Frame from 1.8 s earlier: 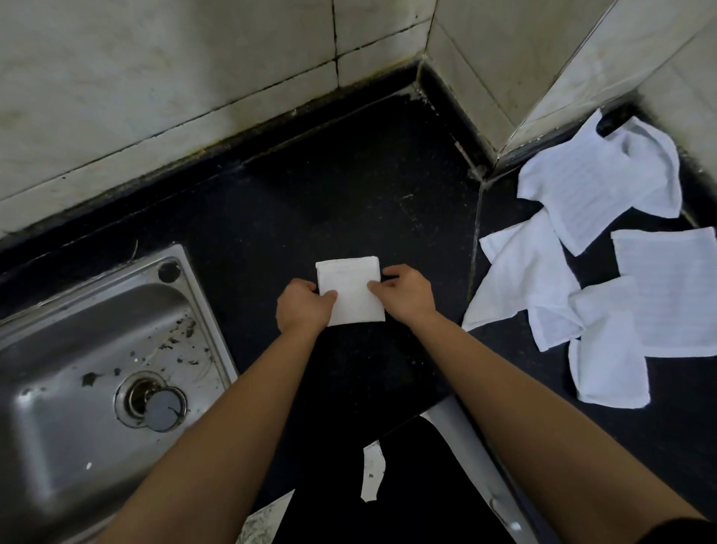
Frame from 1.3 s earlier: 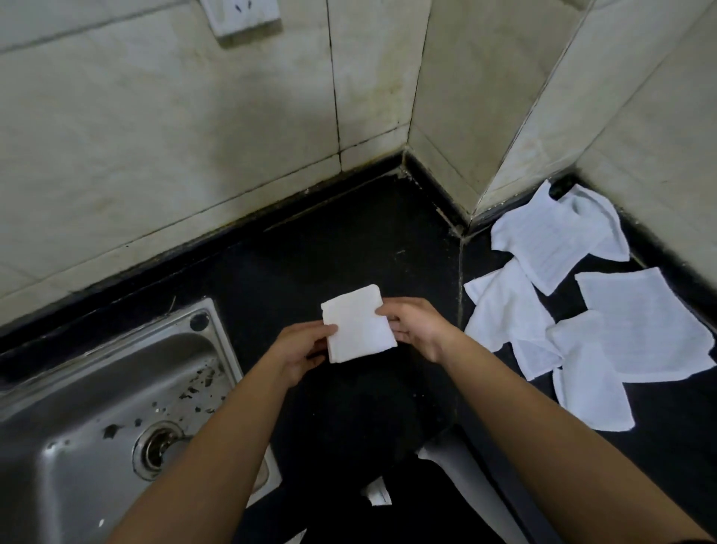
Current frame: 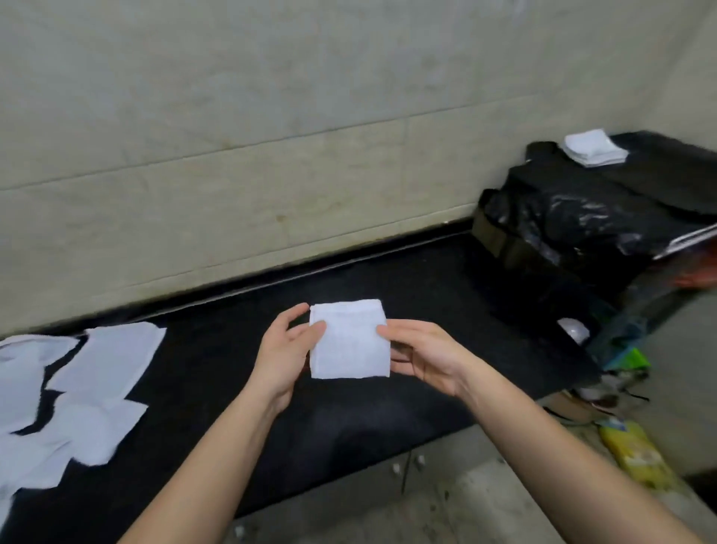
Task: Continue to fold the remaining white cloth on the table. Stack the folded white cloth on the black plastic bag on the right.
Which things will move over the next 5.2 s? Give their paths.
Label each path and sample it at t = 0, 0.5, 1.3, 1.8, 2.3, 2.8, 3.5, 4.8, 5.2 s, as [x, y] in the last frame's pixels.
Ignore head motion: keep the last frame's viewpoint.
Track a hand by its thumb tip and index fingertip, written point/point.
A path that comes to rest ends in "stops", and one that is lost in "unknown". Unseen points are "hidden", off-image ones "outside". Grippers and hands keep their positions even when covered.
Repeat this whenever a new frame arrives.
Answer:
white cloth: [350, 340] [581, 249] [644, 151] [596, 144] [587, 152] [587, 152] hidden hidden hidden
white cloth: [95, 426] [95, 426] [95, 426] [95, 426] [95, 426] [95, 426] [95, 426] [95, 426] [119, 419]
left hand: [323, 325]/[309, 306] [571, 230]/[554, 209] [646, 134]/[623, 126] [602, 137]/[601, 123] [593, 105]/[575, 101] [537, 146]/[503, 125] outside [108, 442]/[86, 432] [116, 457]/[116, 461]
right hand: [379, 331]/[371, 326] [635, 232]/[622, 237] [696, 126]/[681, 127] [631, 130]/[622, 126] [648, 96]/[638, 91] [541, 119]/[523, 89] [235, 379]/[194, 320] [153, 400]/[137, 374] [158, 415]/[165, 414]

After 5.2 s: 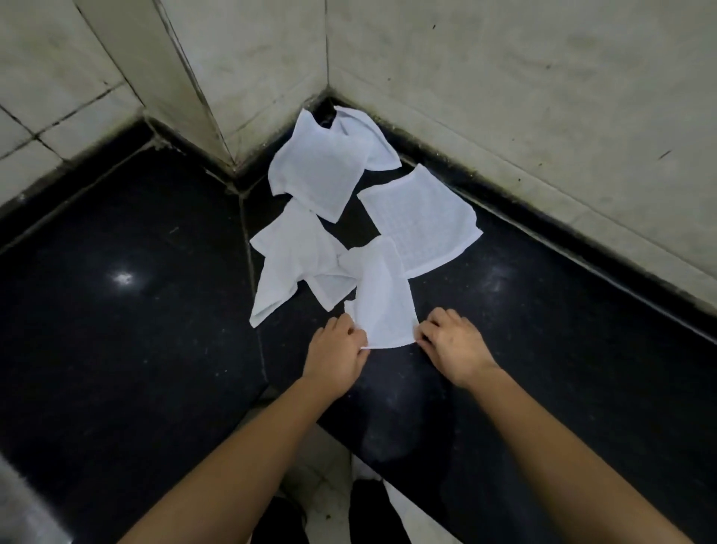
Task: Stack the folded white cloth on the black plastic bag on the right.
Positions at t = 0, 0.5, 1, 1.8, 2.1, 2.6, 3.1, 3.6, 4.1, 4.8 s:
white cloth: [381, 295] [294, 294] [114, 278] [97, 284] [153, 346] [154, 327] [161, 322] [151, 324] [161, 318] [162, 314]
left hand: [368, 343]/[360, 339] [255, 292]/[248, 289] outside [10, 368]/outside [92, 461]/[94, 449] [66, 353]/[55, 351] [67, 335]/[60, 336] [103, 345]/[78, 318] [140, 334]/[121, 299] [144, 336]/[121, 298]
right hand: [419, 336]/[421, 336] [310, 276]/[303, 264] [106, 247]/[94, 240] [152, 280]/[143, 276] [225, 352]/[216, 353] [182, 287]/[185, 278] [178, 270]/[188, 254] [155, 312]/[159, 272] [179, 292]/[209, 281] [185, 301]/[198, 289]

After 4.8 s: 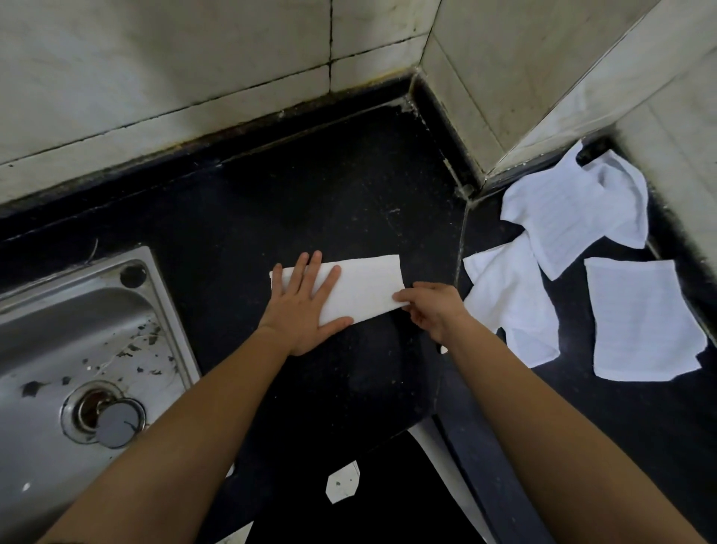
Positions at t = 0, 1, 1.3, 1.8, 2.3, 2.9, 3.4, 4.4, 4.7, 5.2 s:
white cloth: [350, 288] [308, 287] [301, 297] [305, 298] [306, 300] [305, 298] [395, 387] outside outside hidden
left hand: [348, 315]/[334, 263] [234, 291]/[228, 282] [244, 288]/[230, 273] [294, 327]/[280, 273] [250, 299]/[237, 289] [244, 270]/[285, 288] [365, 322]/[384, 342] outside outside unknown
right hand: [393, 298]/[404, 289] [271, 307]/[287, 307] [320, 294]/[320, 288] [321, 313]/[330, 263] [321, 286]/[338, 275] [319, 283]/[315, 268] [471, 369]/[427, 374] outside outside unknown

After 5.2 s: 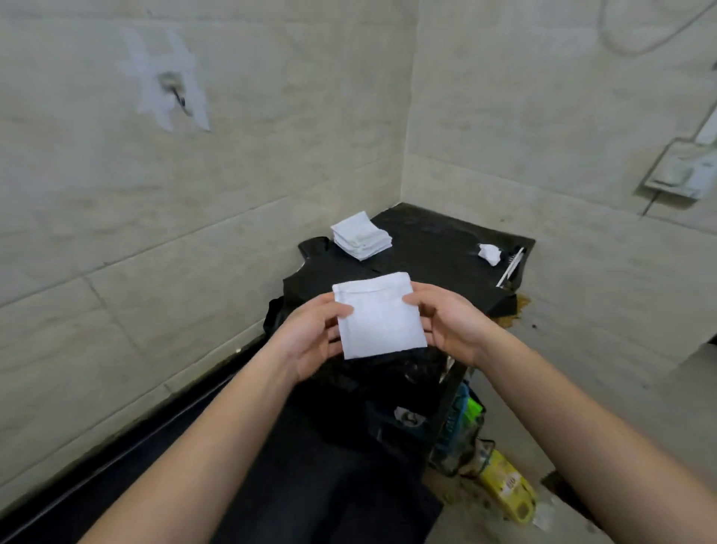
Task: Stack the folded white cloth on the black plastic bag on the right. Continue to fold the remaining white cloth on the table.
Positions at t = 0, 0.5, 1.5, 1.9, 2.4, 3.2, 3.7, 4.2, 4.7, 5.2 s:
white cloth: [379, 315] [382, 227] [363, 225] [366, 220] [366, 220] hidden hidden hidden hidden hidden
left hand: [352, 312]/[357, 295] [359, 233]/[361, 226] [351, 233]/[341, 216] [337, 219]/[325, 200] [180, 368]/[129, 347] unknown
right hand: [405, 300]/[390, 286] [392, 219]/[384, 213] [370, 222]/[358, 208] [373, 196]/[365, 180] [245, 287]/[230, 268] unknown

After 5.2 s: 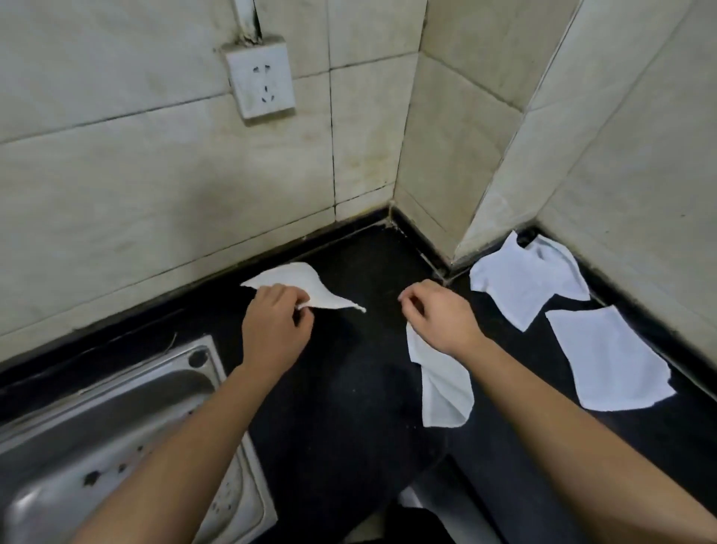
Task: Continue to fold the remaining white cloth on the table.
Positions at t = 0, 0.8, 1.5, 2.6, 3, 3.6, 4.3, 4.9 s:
white cloth: [297, 283] [291, 385] [325, 273] [337, 387] [337, 386] [340, 385] [342, 384] [344, 379]
left hand: [301, 311]/[301, 303] [279, 461]/[282, 456] [259, 265]/[262, 261] [283, 384]/[276, 381] [280, 369]/[275, 367] [323, 388]/[310, 358] [340, 391]/[326, 355] [332, 380]/[315, 348]
right hand: [405, 300]/[401, 301] [350, 383]/[351, 380] [387, 245]/[380, 241] [377, 358]/[376, 351] [375, 346]/[375, 342] [373, 365]/[379, 372] [369, 372]/[381, 376] [374, 363]/[378, 365]

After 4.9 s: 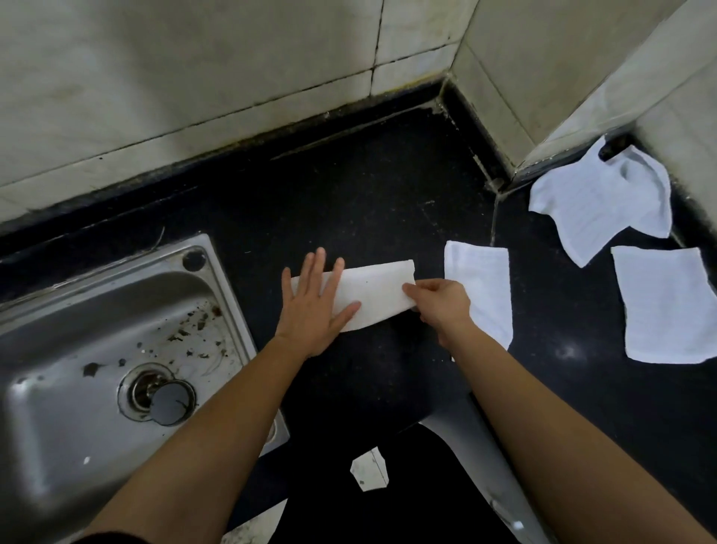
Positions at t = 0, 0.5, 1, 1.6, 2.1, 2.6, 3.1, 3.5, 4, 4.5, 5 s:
white cloth: [361, 293] [323, 299] [320, 304] [323, 305] [321, 303] [392, 341] [589, 498] outside outside hidden hidden
left hand: [354, 299]/[335, 259] [240, 291]/[264, 296] [307, 320]/[297, 282] [294, 298]/[270, 284] [269, 313]/[261, 310] [349, 313]/[371, 303] [575, 466]/[585, 443] outside outside unknown
right hand: [406, 285]/[410, 286] [290, 330]/[306, 322] [336, 312]/[339, 271] [370, 298]/[377, 280] [324, 290]/[326, 285] [422, 338]/[407, 320] [650, 518]/[618, 485] outside outside unknown

